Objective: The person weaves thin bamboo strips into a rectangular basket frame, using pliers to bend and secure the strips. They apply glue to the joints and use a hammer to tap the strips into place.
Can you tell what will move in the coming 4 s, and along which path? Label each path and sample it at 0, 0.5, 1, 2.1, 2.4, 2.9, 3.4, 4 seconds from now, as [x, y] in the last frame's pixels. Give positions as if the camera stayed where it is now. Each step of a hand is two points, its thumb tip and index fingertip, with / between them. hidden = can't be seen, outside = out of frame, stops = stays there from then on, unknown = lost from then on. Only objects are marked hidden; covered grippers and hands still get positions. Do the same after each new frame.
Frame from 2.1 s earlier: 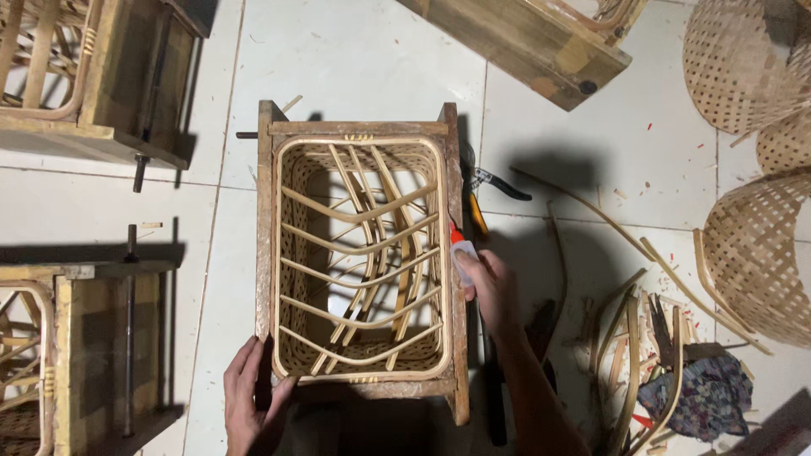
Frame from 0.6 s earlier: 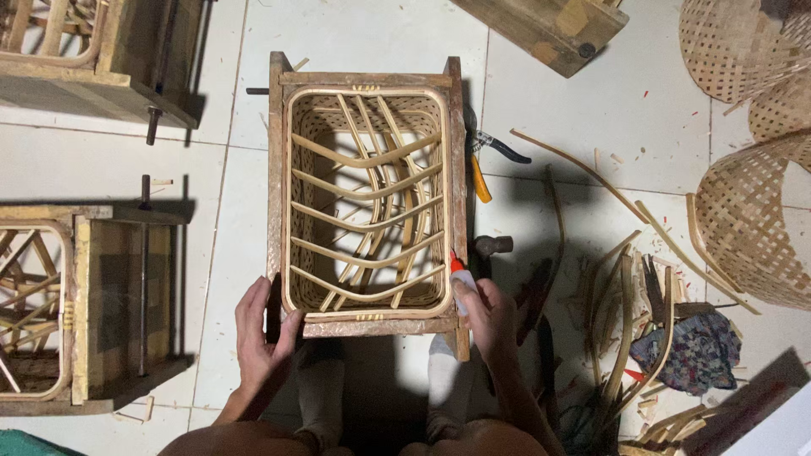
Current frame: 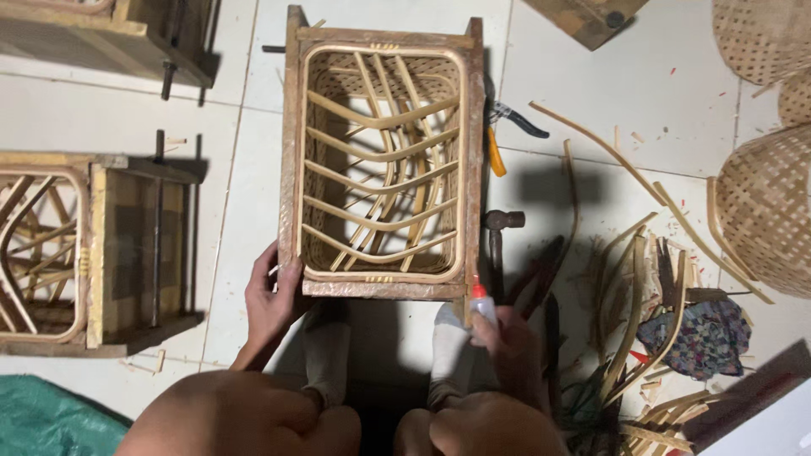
small glue bottle with red nozzle: [483, 310] [483, 293] [470, 290] [443, 287] [427, 288] [401, 288] [380, 287] [357, 282]
left hand: [296, 265]/[277, 243] [304, 281]/[283, 254] [308, 281]/[284, 252] [316, 279]/[280, 249] [320, 284]/[292, 251] [322, 283]/[293, 250] [309, 274]/[293, 249] [298, 266]/[294, 247]
right hand: [478, 317]/[478, 318] [485, 307]/[489, 278] [481, 312]/[476, 275] [457, 309]/[450, 275] [438, 310]/[436, 275] [411, 303]/[407, 277] [390, 297]/[385, 272] [361, 290]/[363, 272]

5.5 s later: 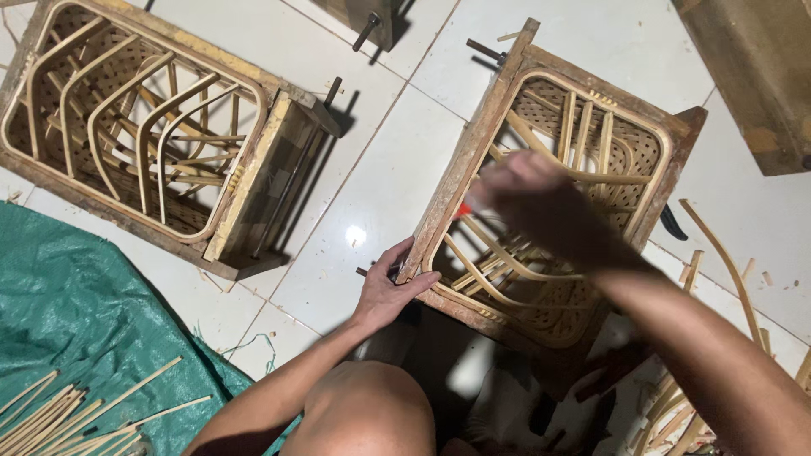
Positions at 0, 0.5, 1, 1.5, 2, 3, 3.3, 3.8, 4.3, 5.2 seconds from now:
small glue bottle with red nozzle: [475, 201] [491, 171] [510, 134] [516, 110] [538, 84] [604, 54] [594, 85] [606, 86] [621, 103] [676, 121]
left hand: [434, 280]/[412, 241] [436, 277]/[413, 239] [433, 277]/[412, 237] [432, 276]/[412, 235] [429, 285]/[408, 244] [425, 285]/[404, 246] [424, 286]/[403, 246] [422, 283]/[401, 243] [419, 278]/[399, 244] [411, 279]/[393, 247]
right hand: [491, 185]/[487, 190] [502, 168]/[496, 154] [527, 120]/[516, 112] [541, 104]/[531, 92] [559, 76]/[539, 59] [602, 62]/[612, 42] [599, 109]/[607, 78] [604, 98]/[619, 89] [623, 118]/[635, 106] [673, 142]/[697, 106]

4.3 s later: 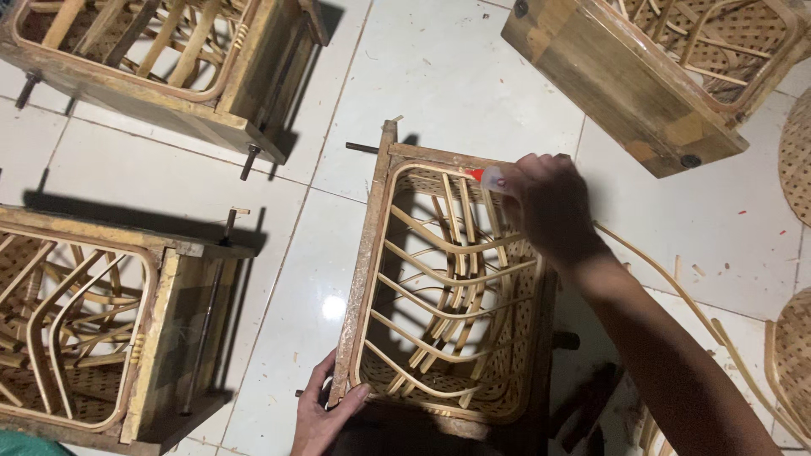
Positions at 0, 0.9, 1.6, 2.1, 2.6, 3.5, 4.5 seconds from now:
small glue bottle with red nozzle: [494, 180] [546, 188] [572, 264] [565, 263] [566, 262] [561, 241] [558, 293]
left hand: [362, 388]/[339, 351] [357, 388]/[335, 354] [347, 385]/[330, 354] [340, 385]/[323, 356] [342, 385]/[327, 356] [340, 381]/[319, 352] [349, 378]/[321, 349]
right hand: [501, 192]/[506, 181] [552, 204]/[558, 172] [580, 268]/[567, 262] [575, 265]/[560, 275] [575, 261]/[557, 268] [576, 241]/[552, 239] [570, 293]/[548, 298]

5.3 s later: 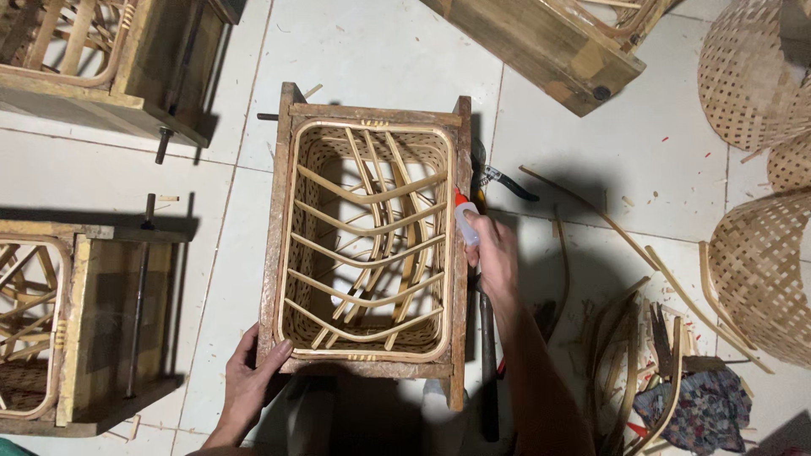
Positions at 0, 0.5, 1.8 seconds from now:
small glue bottle with red nozzle: [466, 219] [469, 277] [465, 356]
right hand: [473, 219]/[463, 229] [475, 276]/[465, 285] [469, 358]/[461, 364]

